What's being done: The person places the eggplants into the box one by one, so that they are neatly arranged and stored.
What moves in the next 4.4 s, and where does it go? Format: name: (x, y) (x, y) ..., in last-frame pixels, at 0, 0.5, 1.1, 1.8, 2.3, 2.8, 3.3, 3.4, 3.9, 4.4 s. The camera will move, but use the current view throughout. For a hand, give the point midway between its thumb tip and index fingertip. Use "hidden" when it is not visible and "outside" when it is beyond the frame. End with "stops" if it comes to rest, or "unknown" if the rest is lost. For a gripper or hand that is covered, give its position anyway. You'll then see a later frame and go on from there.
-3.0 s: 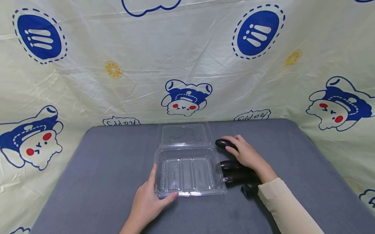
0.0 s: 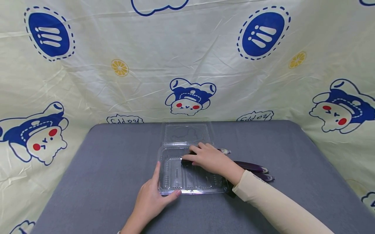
purple eggplant: (204, 157) (203, 158) (198, 159) (195, 160) (189, 161) stops
right hand: (193, 160) (195, 159) (194, 159) (192, 159) (188, 161) (188, 162) (204, 150) (210, 149) (236, 158) (240, 159)

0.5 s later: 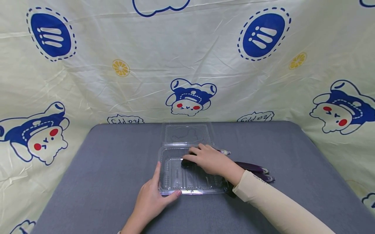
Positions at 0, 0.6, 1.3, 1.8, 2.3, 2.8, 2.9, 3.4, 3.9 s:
purple eggplant: (203, 159) (199, 160) (195, 160) (190, 161) stops
right hand: (196, 159) (195, 159) (193, 159) (189, 161) (188, 162) (204, 150) (211, 149) (236, 158) (241, 160)

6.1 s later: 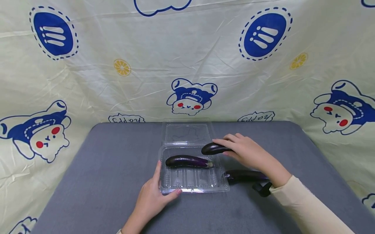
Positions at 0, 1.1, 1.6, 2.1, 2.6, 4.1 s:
purple eggplant: (226, 148) (200, 162) (195, 167) (191, 169) stops
right hand: (224, 147) (197, 161) (191, 165) (187, 167) (187, 169) (238, 165)

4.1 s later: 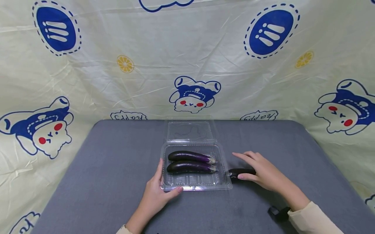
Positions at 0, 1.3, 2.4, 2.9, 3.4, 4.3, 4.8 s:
purple eggplant: (251, 174) (252, 166) (228, 156) (215, 167) (206, 175) (196, 179) (194, 179)
right hand: (241, 164) (248, 162) (224, 156) (211, 166) (202, 173) (192, 177) (190, 177)

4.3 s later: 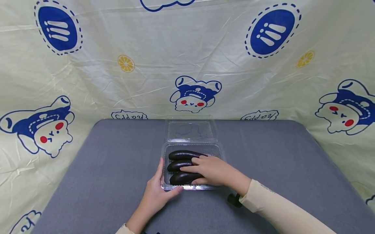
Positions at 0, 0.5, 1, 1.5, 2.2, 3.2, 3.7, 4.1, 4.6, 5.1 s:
clear plastic clamshell box: (193, 157) (193, 157) (193, 157) (193, 157) (193, 157) (193, 155) (193, 150) (193, 149) (194, 150) (196, 152)
left hand: (179, 170) (179, 170) (179, 170) (178, 169) (166, 150) (172, 136) (171, 133) (171, 133) (170, 125) (171, 125)
right hand: (193, 176) (190, 176) (196, 168) (217, 146) (227, 135) (222, 132) (222, 131) (224, 133) (227, 125) (231, 124)

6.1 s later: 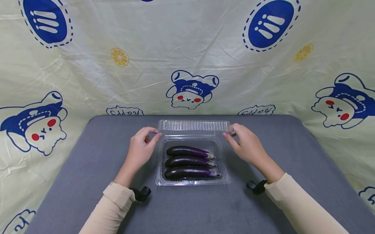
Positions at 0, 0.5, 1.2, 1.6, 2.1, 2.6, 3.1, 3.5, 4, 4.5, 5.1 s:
left hand: (168, 134) (165, 144) (167, 161) (167, 168) (168, 172) (169, 169) (169, 165) stops
right hand: (231, 134) (233, 144) (231, 158) (232, 165) (232, 168) (231, 166) (231, 163) (230, 161) stops

